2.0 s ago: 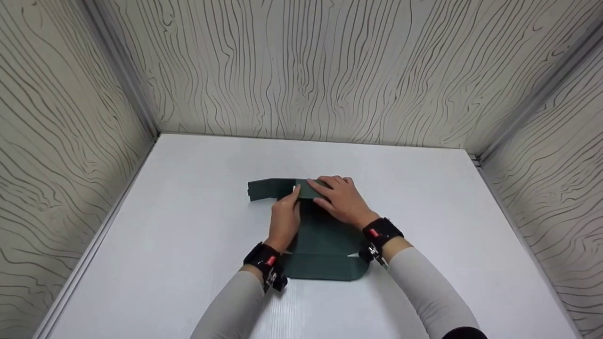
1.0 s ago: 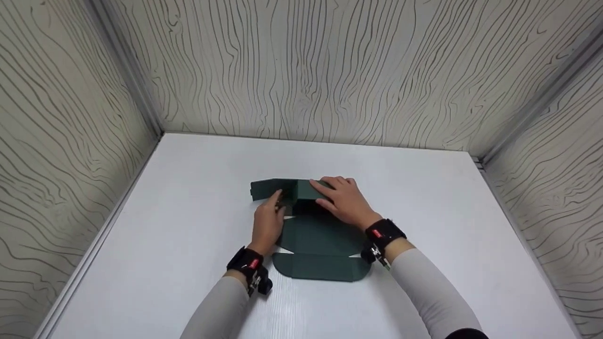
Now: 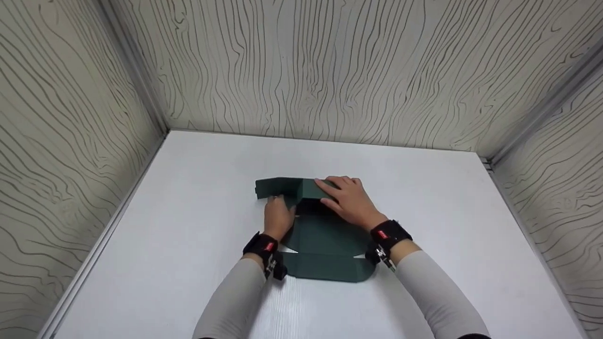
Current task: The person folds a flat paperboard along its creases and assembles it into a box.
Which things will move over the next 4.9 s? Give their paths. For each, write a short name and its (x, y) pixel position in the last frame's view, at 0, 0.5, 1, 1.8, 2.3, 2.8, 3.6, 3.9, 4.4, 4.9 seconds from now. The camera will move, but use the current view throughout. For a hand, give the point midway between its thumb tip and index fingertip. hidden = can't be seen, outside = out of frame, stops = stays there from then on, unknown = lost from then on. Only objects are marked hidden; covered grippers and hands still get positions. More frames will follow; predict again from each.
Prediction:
left hand: (296, 210) (296, 210) (301, 207) (310, 207) (314, 211) (316, 213) (315, 212) (307, 213) (282, 187) (280, 188)

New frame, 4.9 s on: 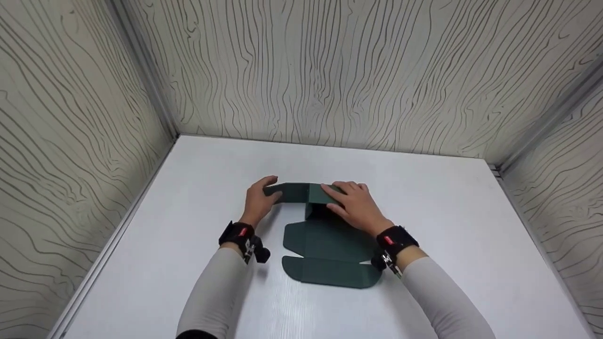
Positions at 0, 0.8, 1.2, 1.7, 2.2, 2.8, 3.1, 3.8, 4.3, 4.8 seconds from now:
left hand: (287, 192) (296, 202) (301, 210) (305, 213) (307, 214) (313, 213) (314, 215) (323, 219) (314, 215) (318, 215)

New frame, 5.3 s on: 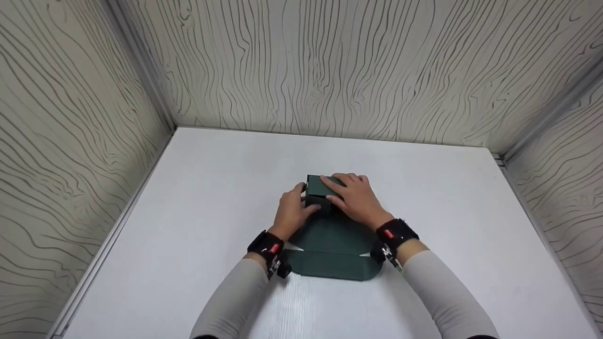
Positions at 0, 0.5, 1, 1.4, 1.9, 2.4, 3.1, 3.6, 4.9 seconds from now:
dark green paperboard box: (331, 225) (330, 225) (331, 225) (331, 225) (331, 225) (332, 225) (332, 225) (332, 225) (334, 195)
left hand: (323, 203) (324, 203) (320, 202) (319, 201) (319, 196) (318, 197) (318, 197) (318, 193) (304, 185)
right hand: (331, 195) (332, 195) (332, 194) (332, 194) (332, 195) (333, 195) (332, 195) (332, 195) (382, 194)

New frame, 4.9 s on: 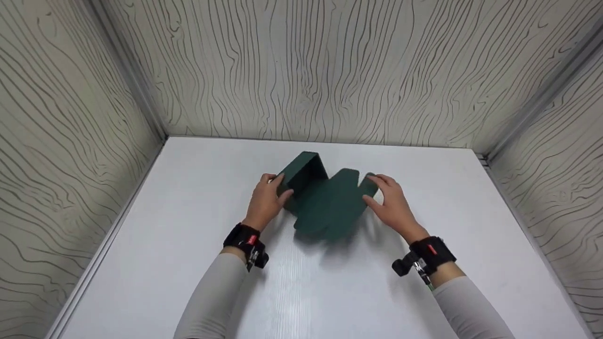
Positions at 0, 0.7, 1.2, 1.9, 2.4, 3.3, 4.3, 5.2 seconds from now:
dark green paperboard box: (325, 199) (298, 181) (299, 177) (304, 176) (306, 178) (308, 179) stops
left hand: (295, 189) (291, 206) (302, 213) (289, 201) (289, 202) (291, 202) (270, 167) (281, 168)
right hand: (372, 195) (337, 194) (330, 212) (334, 202) (339, 199) (340, 199) (363, 171) (353, 169)

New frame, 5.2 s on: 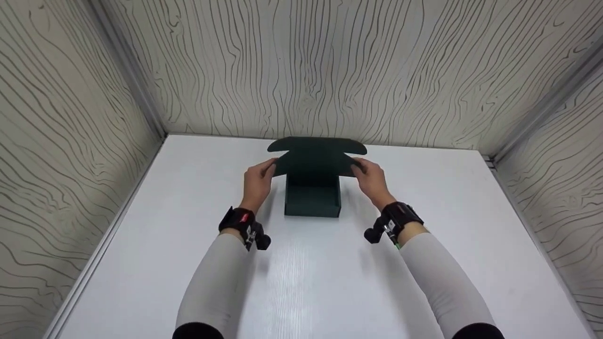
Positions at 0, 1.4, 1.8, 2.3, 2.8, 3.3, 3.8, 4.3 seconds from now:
dark green paperboard box: (314, 179) (315, 181) (315, 181) (314, 182) (314, 185) (315, 191) stops
left hand: (283, 169) (296, 179) (298, 180) (299, 182) (295, 183) (297, 187) (297, 196) (292, 202)
right hand: (357, 171) (347, 184) (346, 184) (347, 177) (348, 178) (346, 186) (346, 194) (349, 201)

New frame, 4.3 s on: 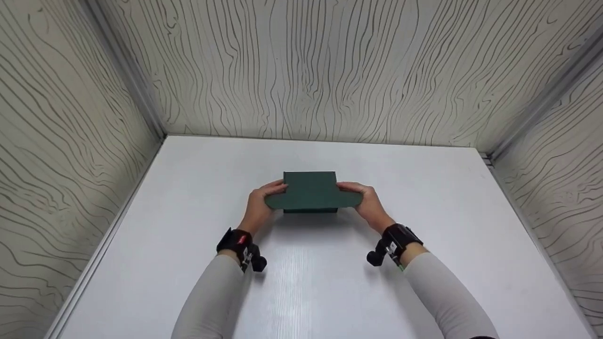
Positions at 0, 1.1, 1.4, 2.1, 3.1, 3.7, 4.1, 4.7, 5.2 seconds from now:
left hand: (291, 201) (288, 209) (289, 212) (290, 211) (297, 194) (294, 185) (294, 189) (281, 181) (286, 177)
right hand: (347, 199) (351, 214) (348, 217) (348, 216) (349, 193) (350, 187) (351, 188) (360, 180) (357, 178)

